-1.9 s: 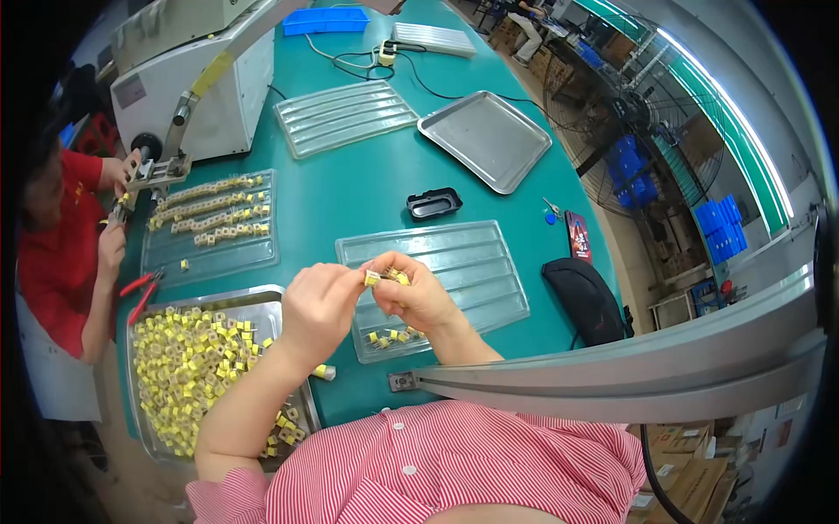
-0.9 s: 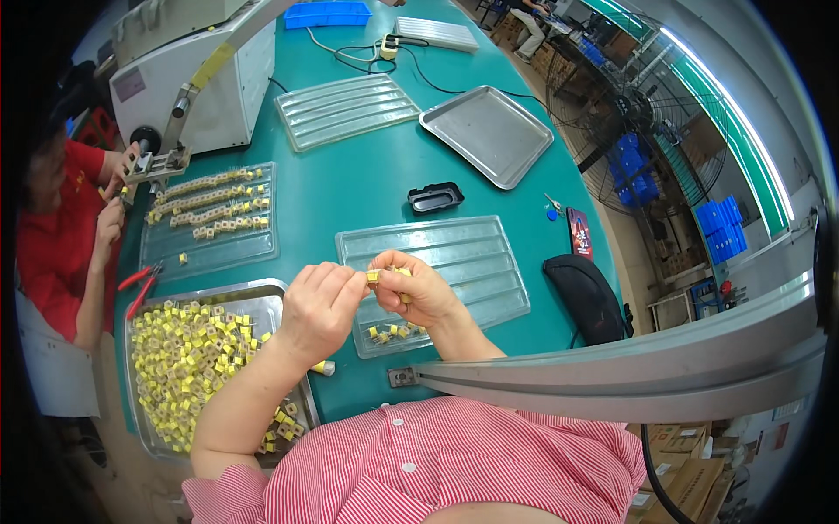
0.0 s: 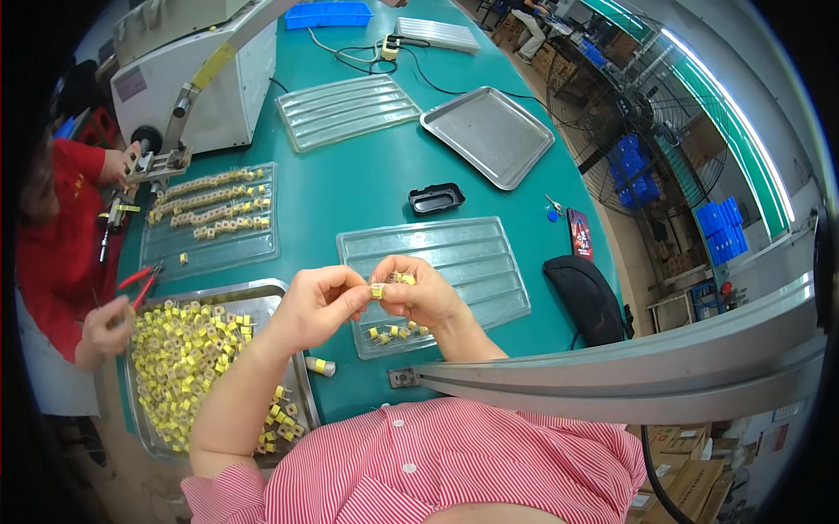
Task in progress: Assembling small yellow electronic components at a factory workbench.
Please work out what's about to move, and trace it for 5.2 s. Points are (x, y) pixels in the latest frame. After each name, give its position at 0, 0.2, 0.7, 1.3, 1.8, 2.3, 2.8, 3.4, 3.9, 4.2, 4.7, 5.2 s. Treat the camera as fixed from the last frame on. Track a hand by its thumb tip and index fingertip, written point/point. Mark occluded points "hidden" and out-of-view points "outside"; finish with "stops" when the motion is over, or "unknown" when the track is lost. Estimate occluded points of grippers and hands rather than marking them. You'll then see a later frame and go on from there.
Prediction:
small yellow component: (376, 291) (379, 288) (385, 299) (388, 302) (381, 289) (371, 279) (371, 272) (370, 271) (364, 280) stops
left hand: (364, 291)/(362, 296) (366, 291)/(369, 300) (371, 302)/(374, 304) (375, 307)/(375, 314) (373, 302)/(367, 299) (360, 294)/(360, 281) (355, 292)/(359, 271) (360, 285)/(362, 275) (352, 280)/(345, 278) (358, 285)/(353, 278) stops
right hand: (385, 287)/(377, 281) (387, 287)/(378, 282) (393, 296)/(382, 287) (397, 299)/(386, 291) (388, 291)/(381, 282) (377, 279)/(376, 273) (377, 274)/(372, 266) (378, 271)/(371, 264) (367, 284)/(364, 277) (369, 280)/(364, 275) (367, 286)/(364, 281) (366, 286)/(365, 279)

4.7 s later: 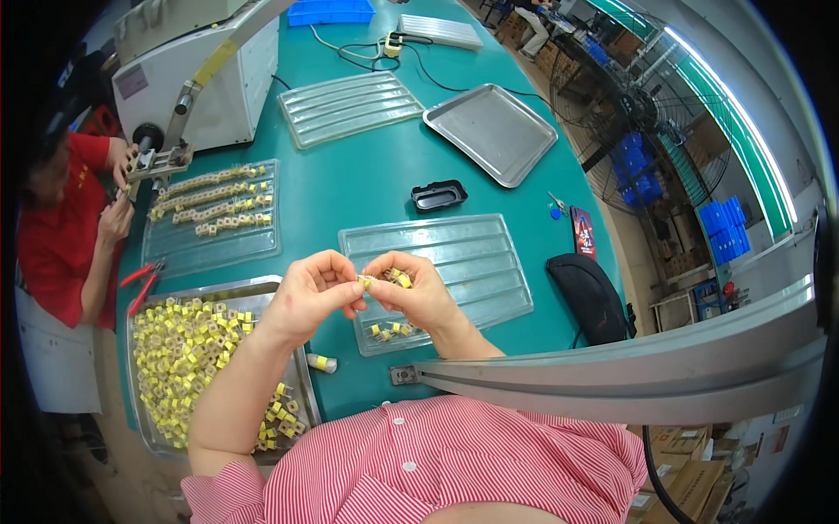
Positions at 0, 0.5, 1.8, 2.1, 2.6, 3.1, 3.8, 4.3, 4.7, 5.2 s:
small yellow component: (363, 282) (363, 280) (360, 278) (319, 257) (288, 245) hidden hidden hidden hidden hidden
small yellow component: hidden hidden hidden hidden hidden hidden (386, 263) (371, 260) (368, 263) (379, 272)
left hand: (361, 285)/(353, 279) (360, 285)/(355, 273) (356, 280)/(358, 277) (307, 252)/(317, 260) (280, 242)/(287, 245) (184, 251)/(177, 251) (380, 272)/(380, 259) (357, 266)/(362, 251) (362, 277)/(364, 255) (375, 286)/(370, 266)
right hand: (368, 284)/(365, 278) (367, 284)/(366, 276) (370, 283)/(370, 270) (383, 252)/(370, 258) (380, 257)/(373, 255) (388, 253)/(375, 256) (407, 231)/(362, 246) (386, 242)/(363, 263) (377, 257)/(364, 261) (388, 264)/(371, 262)

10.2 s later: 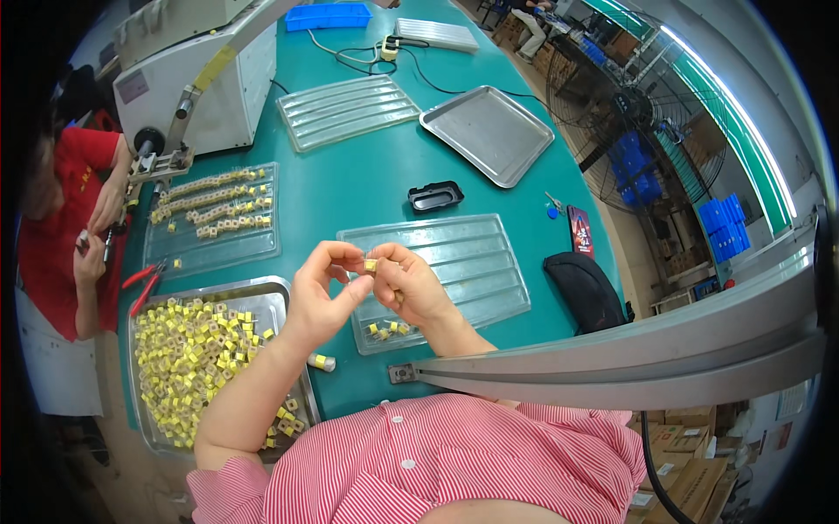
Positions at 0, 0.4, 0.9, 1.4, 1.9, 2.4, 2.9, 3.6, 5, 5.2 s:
small yellow component: (371, 265) (369, 261) (369, 270) (376, 282) (379, 291) (378, 292) (377, 297) (373, 287) (373, 300) (373, 303)
handful of yellow components: (397, 295) (394, 291) (393, 295) (395, 291) (397, 278) (399, 278) (403, 281) (400, 277) (394, 284) (395, 288)
left hand: (364, 279)/(359, 262) (357, 270)/(358, 259) (357, 280)/(360, 266) (366, 292)/(361, 275) (365, 289)/(362, 278) (367, 297)/(362, 280) (367, 297)/(362, 289) (373, 303)/(364, 278) (364, 304)/(362, 311) (364, 307)/(360, 316)
right hand: (378, 261)/(372, 260) (378, 260)/(366, 265) (378, 267)/(361, 271) (381, 281)/(372, 277) (380, 297)/(373, 283) (382, 295)/(376, 285) (383, 297)/(378, 287) (381, 293)/(376, 280) (377, 305)/(371, 295) (377, 309)/(371, 297)

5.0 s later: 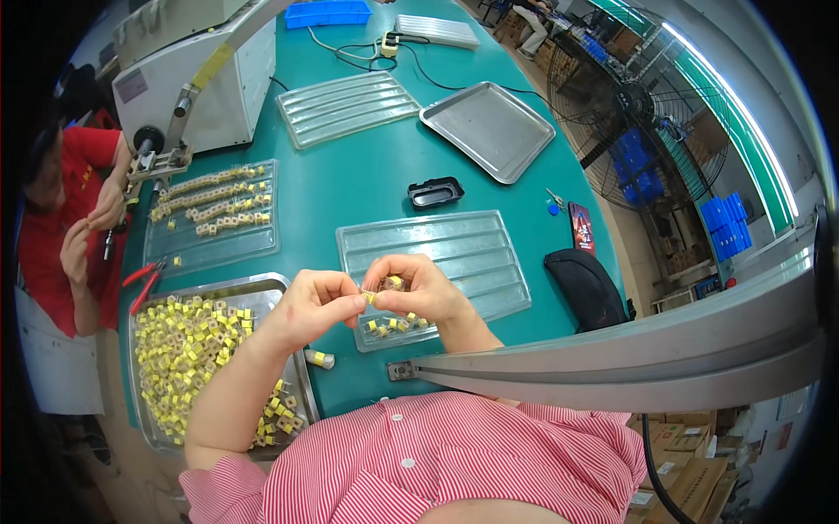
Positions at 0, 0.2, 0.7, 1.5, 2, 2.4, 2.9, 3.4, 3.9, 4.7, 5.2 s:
small yellow component: (370, 297) (370, 300) (370, 294) (347, 283) (183, 259) (177, 261) stops
small yellow component: hidden hidden hidden hidden hidden hidden hidden (366, 256) (374, 269) (378, 281) (381, 287)
handful of yellow components: (393, 282) (394, 285) (396, 279) (389, 275) (406, 265) (379, 266) (379, 283) (386, 283) (389, 293) (395, 299) hidden
left hand: (363, 301)/(361, 309) (362, 304)/(359, 313) (365, 308)/(352, 293) (341, 284)/(335, 278) (185, 253)/(179, 252) (276, 242)/(271, 234) (359, 268)/(369, 257) (358, 271)/(357, 260) (365, 282)/(359, 269) (368, 287)/(364, 273) (373, 294)/(368, 276)
right hand: (375, 303)/(370, 293) (375, 306)/(370, 294) (380, 298)/(373, 289) (370, 284)/(363, 273) (407, 227)/(385, 238) (402, 223)/(366, 238) (396, 228)/(348, 244) (374, 250)/(359, 257) (382, 256)/(367, 277) (380, 278)/(376, 283) (382, 286)/(379, 287)

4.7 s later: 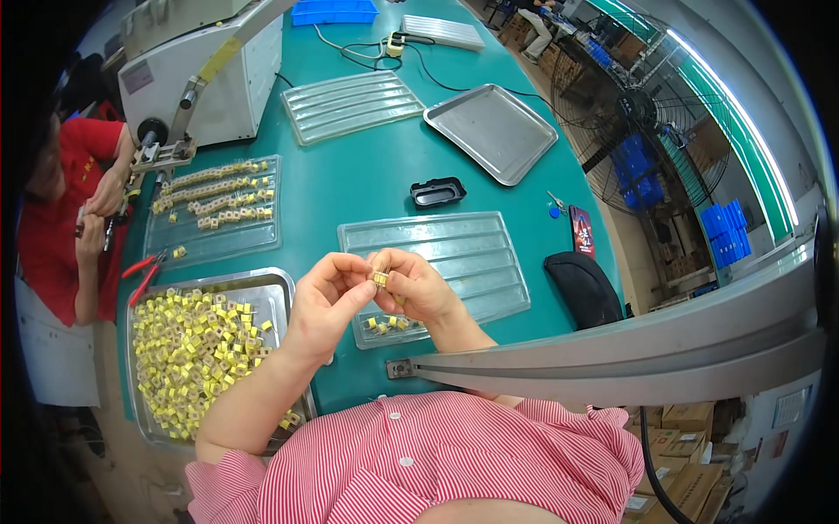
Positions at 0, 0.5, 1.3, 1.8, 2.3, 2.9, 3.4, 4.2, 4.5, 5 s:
small yellow component: (379, 278) (383, 284) (381, 281) (377, 283) (376, 290) (377, 294) (374, 298) (376, 286) (373, 286) (206, 226)
handful of yellow components: (396, 296) hidden hidden hidden hidden (392, 284) (393, 287) hidden hidden (401, 273)
left hand: (369, 283)/(365, 269) (375, 290)/(370, 273) (376, 298)/(368, 270) (370, 293)/(367, 278) (367, 295)/(361, 284) (373, 302)/(369, 285) (373, 305)/(368, 290) (371, 302)/(365, 294) (366, 296)/(360, 291) (209, 239)/(204, 237)
right hand: (381, 275)/(377, 280) (383, 282)/(380, 284) (383, 277)/(379, 281) (380, 284)/(378, 282) (377, 289)/(374, 292) (380, 292)/(380, 294) (376, 301)/(379, 300) (380, 285)/(376, 287) (377, 285)/(373, 287) (397, 231)/(374, 245)

